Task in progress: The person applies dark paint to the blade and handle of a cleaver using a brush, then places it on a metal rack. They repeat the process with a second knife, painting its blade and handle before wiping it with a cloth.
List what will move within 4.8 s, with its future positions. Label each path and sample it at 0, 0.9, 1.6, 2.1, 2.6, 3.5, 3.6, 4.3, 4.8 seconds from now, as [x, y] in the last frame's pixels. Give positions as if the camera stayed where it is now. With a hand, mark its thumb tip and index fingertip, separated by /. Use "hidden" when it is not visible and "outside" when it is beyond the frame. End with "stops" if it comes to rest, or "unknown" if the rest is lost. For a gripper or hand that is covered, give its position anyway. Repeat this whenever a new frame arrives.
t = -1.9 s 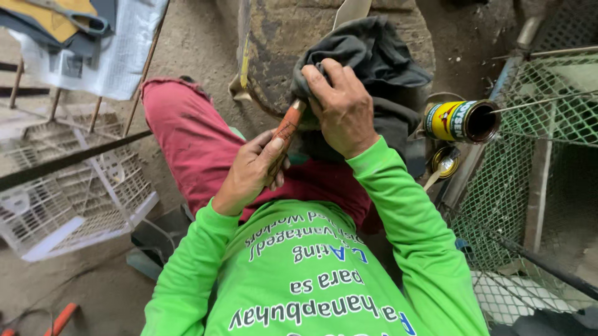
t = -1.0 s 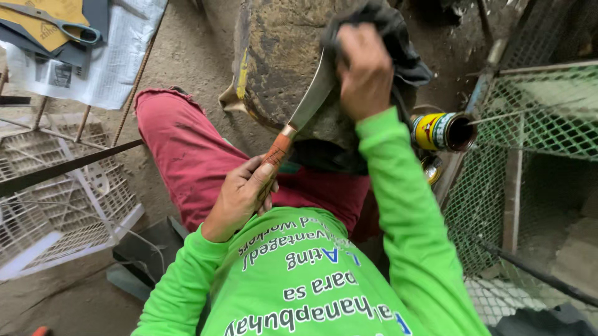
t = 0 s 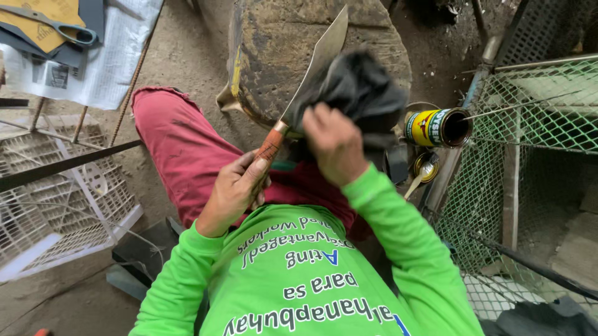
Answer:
curved knife with orange wooden handle: [294, 107] [305, 102] [298, 108] [297, 109] [296, 115] [290, 125] [287, 130] [281, 144] [295, 122]
dark grey cloth: [360, 95] [449, 133] [345, 76] [355, 76] [358, 92] [351, 84] [345, 91] [338, 103] [346, 112]
left hand: [262, 159]/[272, 155] [278, 160]/[268, 131] [277, 162]/[269, 137] [277, 163]/[269, 138] [271, 179]/[258, 152] [270, 181]/[256, 152] [270, 182]/[256, 153] [263, 187]/[251, 159] [264, 188]/[254, 160]
right hand: [313, 132]/[309, 118] [456, 151]/[479, 126] [323, 93]/[321, 69] [318, 98]/[318, 76] [362, 39]/[372, 17] [307, 111]/[308, 88] [298, 132]/[298, 109] [296, 138]/[290, 107] [354, 73]/[361, 41]

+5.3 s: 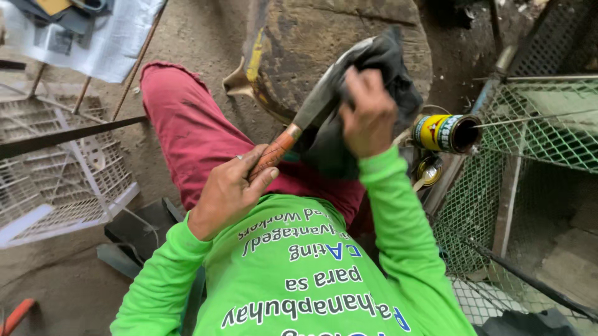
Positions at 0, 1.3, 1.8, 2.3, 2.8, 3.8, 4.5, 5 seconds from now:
curved knife with orange wooden handle: [307, 112] [298, 113] [294, 121] [299, 114] [296, 122] [333, 58] [347, 66] [352, 67]
dark grey cloth: [372, 93] [392, 72] [367, 91] [342, 119] [343, 119] [482, 173] [379, 184] [332, 196]
left hand: [274, 172]/[266, 143] [264, 178]/[254, 145] [264, 179]/[254, 146] [264, 180]/[253, 148] [263, 186]/[254, 156] [304, 134]/[292, 94] [299, 181]/[298, 150] [323, 234]/[329, 194]
right hand: [343, 100]/[346, 66] [357, 79]/[364, 45] [320, 122]/[322, 89] [337, 108]/[343, 76] [351, 85]/[357, 57] [517, 230]/[512, 185] [437, 230]/[412, 179] [371, 189]/[349, 166]

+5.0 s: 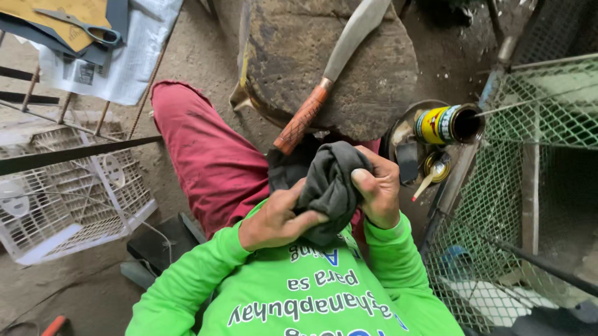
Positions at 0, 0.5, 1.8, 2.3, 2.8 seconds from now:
dark grey cloth: [327, 185] [340, 157] [418, 154] [350, 99] [342, 100]
left hand: [321, 222]/[324, 184] [325, 170]/[332, 159] [354, 170]/[358, 164] [313, 134]/[302, 95] [303, 137]/[298, 103]
right hand: [361, 173]/[341, 156] [312, 214]/[324, 165] [474, 120]/[478, 87] [363, 78]/[360, 41] [335, 111]/[321, 75]

